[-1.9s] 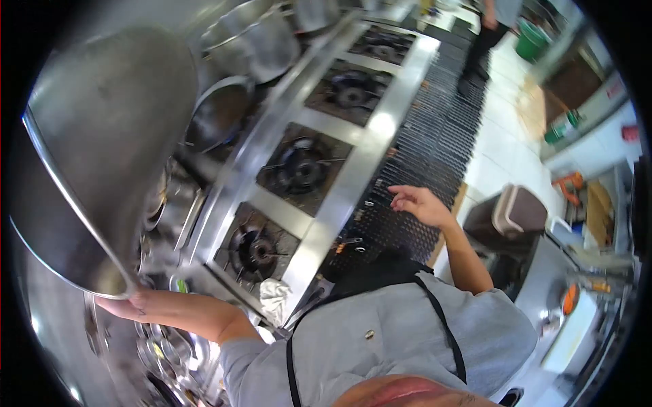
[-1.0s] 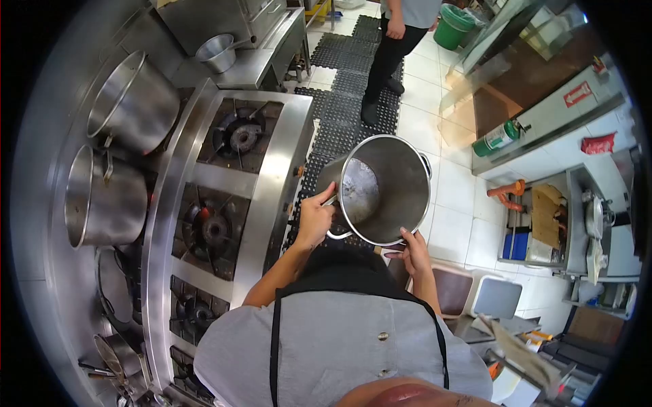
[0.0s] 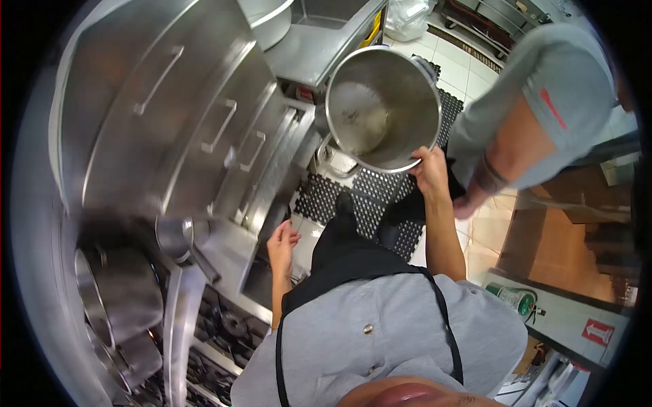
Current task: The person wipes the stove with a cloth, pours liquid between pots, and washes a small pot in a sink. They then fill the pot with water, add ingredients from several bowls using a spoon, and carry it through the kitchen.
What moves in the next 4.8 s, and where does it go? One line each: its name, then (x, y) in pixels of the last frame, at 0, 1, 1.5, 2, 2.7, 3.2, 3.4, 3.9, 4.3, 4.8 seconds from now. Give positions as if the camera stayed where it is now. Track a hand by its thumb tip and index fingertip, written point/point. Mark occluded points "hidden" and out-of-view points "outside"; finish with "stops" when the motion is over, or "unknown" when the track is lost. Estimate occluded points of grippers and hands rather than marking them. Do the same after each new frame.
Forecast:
steel stockpot: (381, 110) outside (323, 20) (322, 15) (322, 15) (322, 15) (322, 15) (318, 19) (301, 12) (306, 12)
left hand: (288, 225)/(291, 221) outside/(285, 1) outside outside outside outside outside outside outside outside
right hand: (416, 151)/(413, 144) outside (333, 10)/(331, 14) outside outside outside outside/(296, 1) (327, 9)/(326, 10) (318, 8)/(322, 13) outside

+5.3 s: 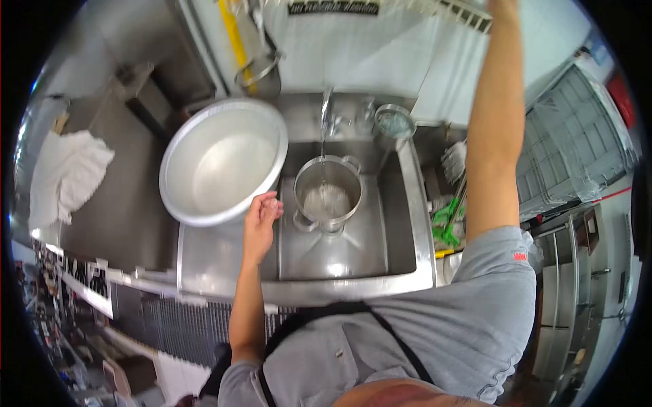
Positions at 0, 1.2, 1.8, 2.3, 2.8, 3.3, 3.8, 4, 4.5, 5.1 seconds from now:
small steel bowl: hidden (333, 150) (329, 163) (322, 168) (326, 164) (321, 169) (304, 214) (291, 244) (246, 293) (205, 322)
left hand: (275, 201)/(277, 194) (245, 301)/(249, 300) (317, 165)/(315, 171) (312, 173)/(311, 175) (315, 171)/(315, 173) (312, 177)/(312, 179) (291, 224)/(289, 230) (279, 252)/(277, 257) (231, 313)/(236, 317) (193, 343)/(196, 348)
right hand: outside (332, 163)/(316, 161) (348, 163)/(331, 160) (373, 177)/(367, 177) (387, 204)/(384, 205) (385, 208)/(383, 208) (368, 189)/(365, 190) (351, 153)/(349, 156) (326, 187)/(324, 186) (218, 301)/(214, 299)

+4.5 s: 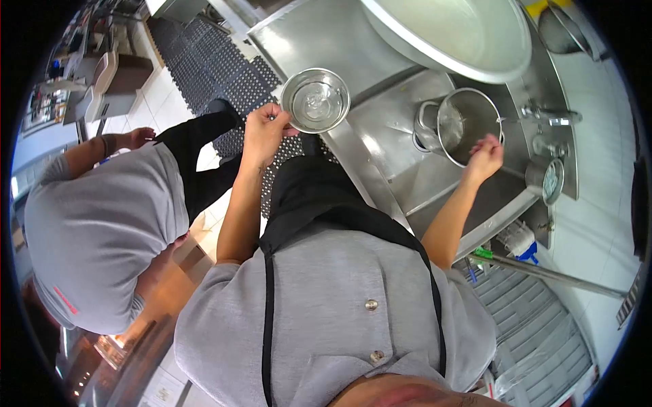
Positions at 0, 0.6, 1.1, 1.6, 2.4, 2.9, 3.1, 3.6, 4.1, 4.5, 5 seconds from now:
small steel bowl: (315, 101) (218, 79) (189, 53) (153, 61) (116, 78) (102, 95) (102, 110) (96, 147) (85, 156) (79, 154) (69, 144)
left hand: (289, 111)/(288, 119) (206, 92)/(204, 99) (184, 63)/(185, 64) (152, 68)/(152, 70) (115, 84)/(115, 86) (103, 96)/(103, 96) (103, 111)/(102, 110) (94, 150)/(95, 150) (85, 159)/(85, 159) (79, 159)/(79, 161) (69, 150)/(69, 150)
right hand: (485, 137)/(485, 134) (288, 83)/(285, 78) (206, 48)/(205, 47) (168, 17)/(170, 17) (121, 24)/(124, 23) (93, 47)/(94, 47) (90, 63)/(91, 63) (81, 104)/(83, 104) (67, 136)/(68, 137) stops

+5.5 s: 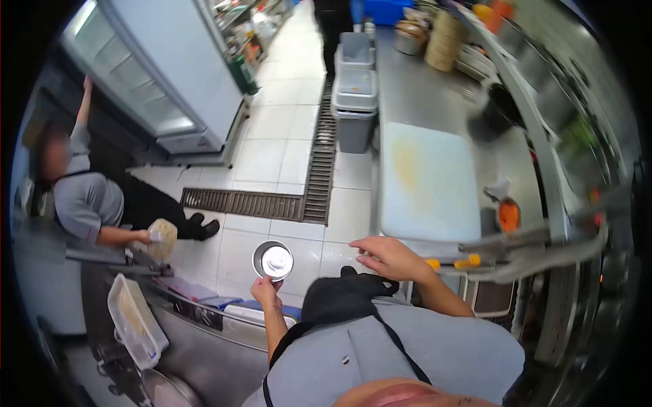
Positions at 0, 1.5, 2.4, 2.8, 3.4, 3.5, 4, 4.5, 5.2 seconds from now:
small steel bowl: (273, 260) (235, 52) (273, 3) outside outside outside outside outside outside
left hand: (269, 276)/(270, 278) (230, 57)/(231, 56) (267, 4)/(267, 4) outside outside outside outside outside outside
right hand: (360, 259)/(354, 247) (270, 45)/(271, 46) (309, 23)/(310, 24) (314, 17)/(316, 18) (332, 13)/(334, 15) (339, 0)/(340, 2) outside outside outside

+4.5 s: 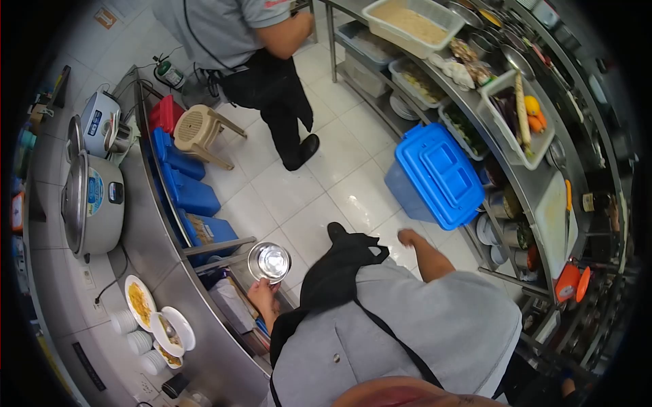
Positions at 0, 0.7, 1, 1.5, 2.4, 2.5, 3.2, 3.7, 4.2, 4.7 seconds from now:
small steel bowl: (269, 263) (219, 160) (207, 148) (183, 154) (172, 125) (172, 121) (172, 93) (179, 71) (197, 46) (213, 34)
left hand: (265, 279)/(267, 280) (211, 171)/(210, 173) (199, 157)/(202, 157) (178, 165)/(182, 165) (167, 136)/(169, 135) (167, 133)/(169, 132) (167, 100)/(168, 100) (174, 77)/(174, 77) (190, 50)/(189, 51) (207, 36)/(205, 36)
right hand: (402, 242)/(404, 246) (343, 176)/(343, 177) (353, 195)/(353, 197) (336, 149)/(334, 149) (303, 153)/(304, 152) (292, 151)/(293, 150) (272, 138)/(274, 138) (274, 137)/(276, 139) (261, 135)/(263, 139) (206, 113)/(211, 113)

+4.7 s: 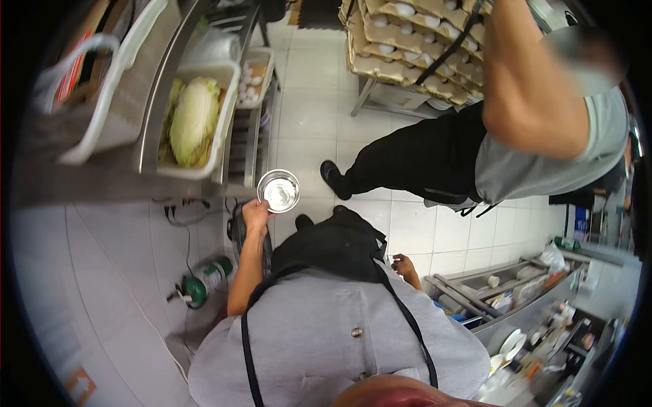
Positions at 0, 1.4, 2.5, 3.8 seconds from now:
small steel bowl: (278, 191) (323, 8) outside outside
left hand: (267, 202)/(269, 205) (315, 11)/(313, 13) outside outside
right hand: (393, 264)/(391, 258) (365, 107)/(366, 107) outside outside

